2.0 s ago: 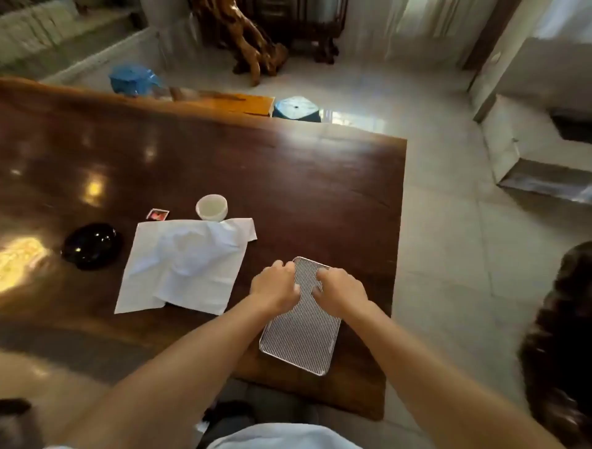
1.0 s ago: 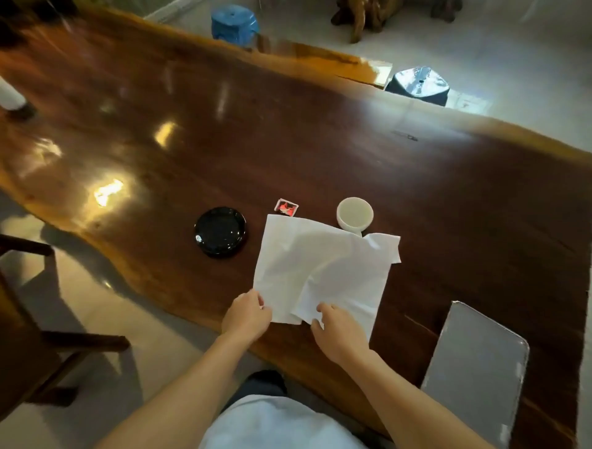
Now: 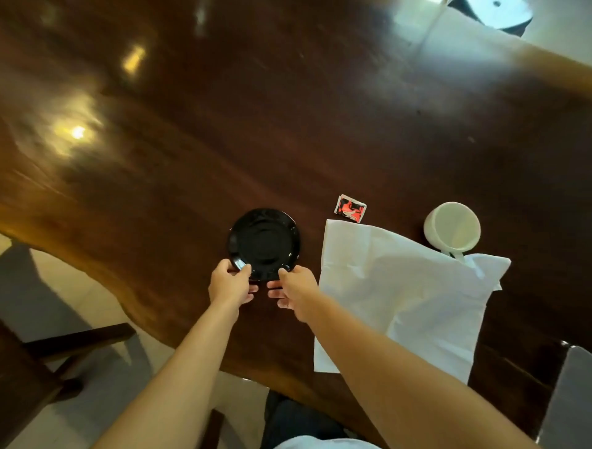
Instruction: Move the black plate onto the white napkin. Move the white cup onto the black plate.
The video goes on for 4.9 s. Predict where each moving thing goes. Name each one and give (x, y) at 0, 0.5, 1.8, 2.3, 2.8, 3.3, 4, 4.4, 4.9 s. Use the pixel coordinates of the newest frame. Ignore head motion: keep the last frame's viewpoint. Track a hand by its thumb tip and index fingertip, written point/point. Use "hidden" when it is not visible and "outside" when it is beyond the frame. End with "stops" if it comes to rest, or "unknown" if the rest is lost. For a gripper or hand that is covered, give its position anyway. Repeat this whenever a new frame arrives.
black plate: (265, 244) (353, 281) (503, 383) (497, 379) (509, 382) (514, 387) stops
left hand: (245, 265)/(242, 264) (333, 307)/(329, 306) (480, 397)/(470, 391) (474, 394)/(463, 390) (475, 397)/(465, 400) (437, 362)/(435, 366) (437, 261)/(439, 259) (438, 250)/(425, 219) (458, 255)/(435, 209)
right hand: (279, 271)/(282, 270) (370, 316)/(363, 311) (508, 426)/(493, 419) (500, 419)/(485, 416) (511, 424)/(501, 420) (494, 393)/(475, 401) (497, 271)/(490, 274) (474, 248)/(489, 223) (444, 254)/(464, 231)

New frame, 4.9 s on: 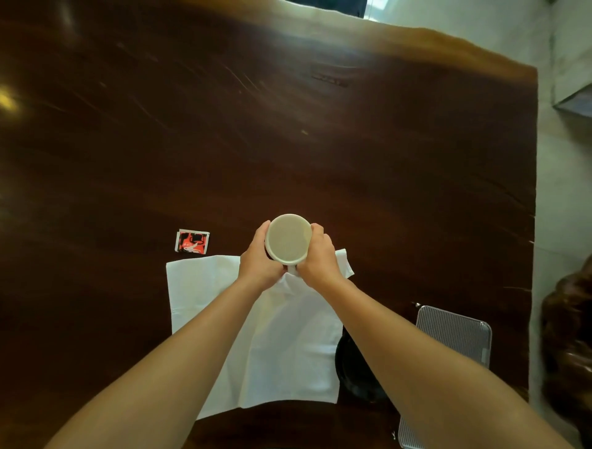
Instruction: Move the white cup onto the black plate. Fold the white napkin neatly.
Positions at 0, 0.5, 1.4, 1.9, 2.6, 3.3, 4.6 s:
white cup: (289, 240) (291, 239) (393, 365) (383, 380) (380, 374) (383, 371) (377, 373)
left hand: (294, 263)/(269, 222) (296, 270)/(268, 214) (393, 409)/(389, 350) (397, 412)/(367, 355) (385, 397)/(361, 348) (366, 404)/(361, 354) (178, 375)/(188, 370)
right hand: (289, 263)/(305, 233) (290, 260)/(310, 230) (384, 378)/(404, 356) (378, 389)/(389, 369) (389, 399)/(392, 367) (400, 405)/(398, 371) (241, 414)/(243, 422)

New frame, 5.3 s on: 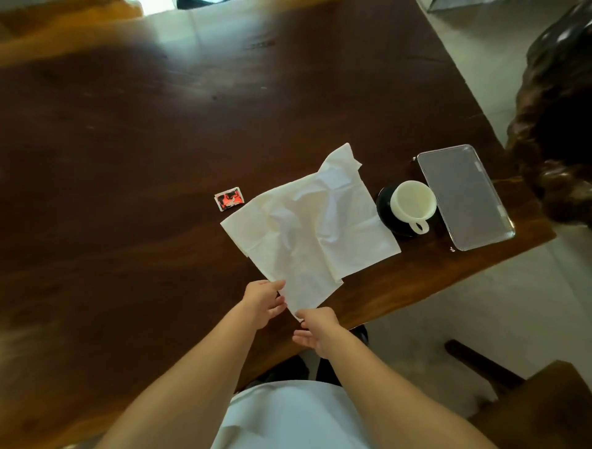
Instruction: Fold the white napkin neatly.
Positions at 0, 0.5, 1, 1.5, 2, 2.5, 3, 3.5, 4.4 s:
white napkin: (310, 231) (319, 225) (297, 199) (251, 133) (257, 205) (271, 259) (271, 250) (270, 242) (269, 240)
left hand: (285, 283)/(282, 284) (280, 249)/(280, 248) (191, 194)/(196, 198) (16, 26)/(48, 40) (144, 274)/(156, 278) (181, 313)/(194, 321) (184, 267)/(174, 260) (172, 229)/(178, 235) (172, 225)/(178, 235)
right hand: (296, 315)/(302, 314) (330, 271)/(318, 269) (363, 189)/(375, 198) (396, 44)/(406, 51) (362, 223)/(362, 223) (370, 272)/(368, 270) (353, 223)/(351, 225) (338, 179)/(335, 187) (330, 166)/(332, 181)

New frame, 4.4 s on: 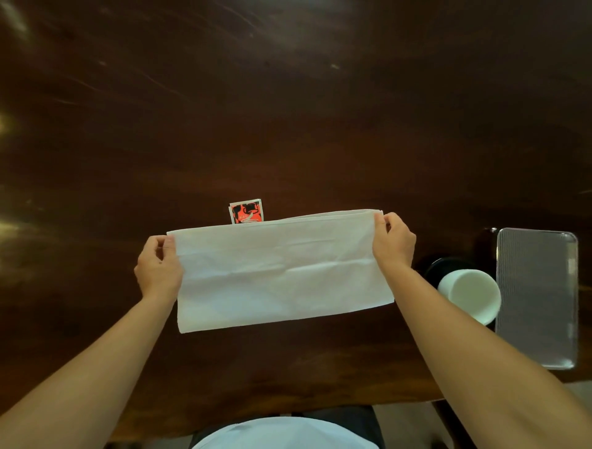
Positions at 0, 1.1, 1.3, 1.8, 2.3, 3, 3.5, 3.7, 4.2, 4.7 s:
white napkin: (279, 270) (284, 264) (285, 263) (282, 261) (279, 266) (278, 267) (276, 266) (277, 269) (278, 272) (245, 287)
left hand: (169, 235)/(174, 245) (255, 280)/(224, 234) (256, 279)/(222, 234) (275, 283)/(259, 241) (270, 301)/(252, 255) (254, 299)/(225, 260) (216, 305)/(182, 279) (200, 302)/(173, 288) (188, 285)/(174, 278) (190, 290)/(192, 287)
right hand: (383, 212)/(378, 229) (375, 199)/(370, 200) (373, 193)/(372, 188) (325, 263)/(342, 230) (268, 264)/(282, 229) (346, 269)/(360, 239) (356, 258)/(388, 234) (363, 255)/(368, 253) (364, 251)/(369, 245) (281, 254)/(290, 282)

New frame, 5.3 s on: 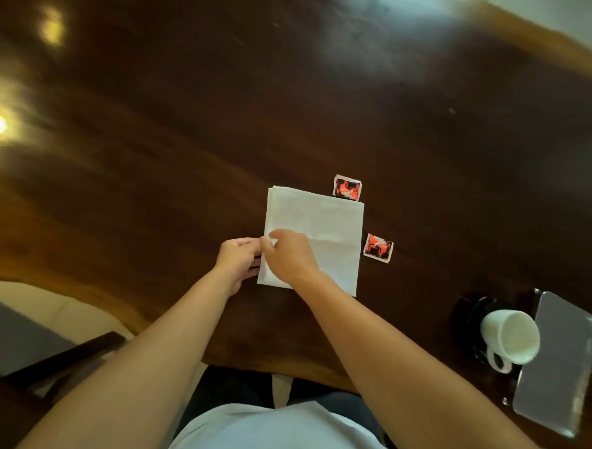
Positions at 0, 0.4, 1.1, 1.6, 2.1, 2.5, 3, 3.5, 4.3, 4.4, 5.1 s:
white napkin: (314, 239) (311, 240) (311, 240) (312, 239) (331, 257) (332, 294) (343, 283) (343, 285) (361, 284) (353, 285) (372, 283)
left hand: (261, 240)/(265, 240) (257, 238)/(253, 229) (271, 237)/(271, 214) (274, 223)/(271, 219) (289, 210)/(284, 218) (296, 266)/(301, 266) (289, 222)/(281, 267) (313, 226)/(306, 238) (339, 248)/(353, 252) (344, 243)/(361, 249) (361, 267)/(378, 256)
right hand: (265, 235)/(268, 242) (343, 267)/(344, 253) (361, 251)/(359, 236) (365, 242)/(360, 242) (407, 240)/(399, 238) (378, 293)/(381, 272) (438, 272)/(411, 291) (423, 265)/(408, 268) (432, 260)/(420, 260) (419, 260)/(408, 257) (431, 297)/(421, 283)

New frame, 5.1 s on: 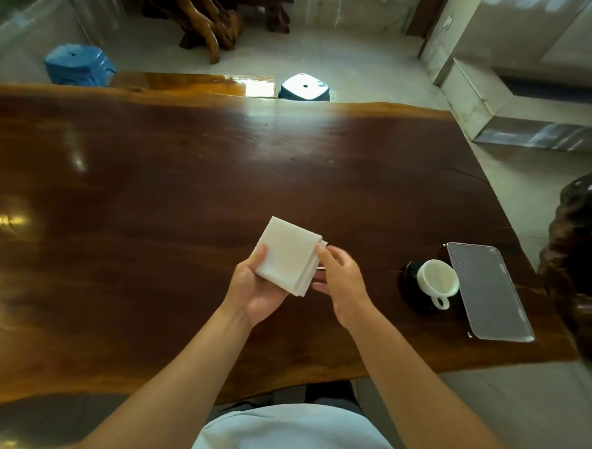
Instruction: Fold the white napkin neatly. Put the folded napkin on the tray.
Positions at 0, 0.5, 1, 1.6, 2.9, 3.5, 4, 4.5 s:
white napkin: (290, 256) (306, 274) (329, 276) (411, 271) (489, 263) (480, 258) (482, 257) (486, 254)
left hand: (273, 244)/(288, 241) (301, 243)/(300, 255) (307, 237)/(312, 263) (390, 235)/(393, 262) (475, 260)/(483, 260) (477, 259)/(474, 259) (474, 261)/(469, 258) (467, 246)/(455, 242)
right hand: (316, 244)/(320, 247) (324, 258)/(321, 255) (351, 246)/(348, 262) (438, 248)/(423, 262) (502, 254)/(495, 262) (493, 259)/(485, 258) (495, 260)/(487, 257) (492, 244)/(486, 240)

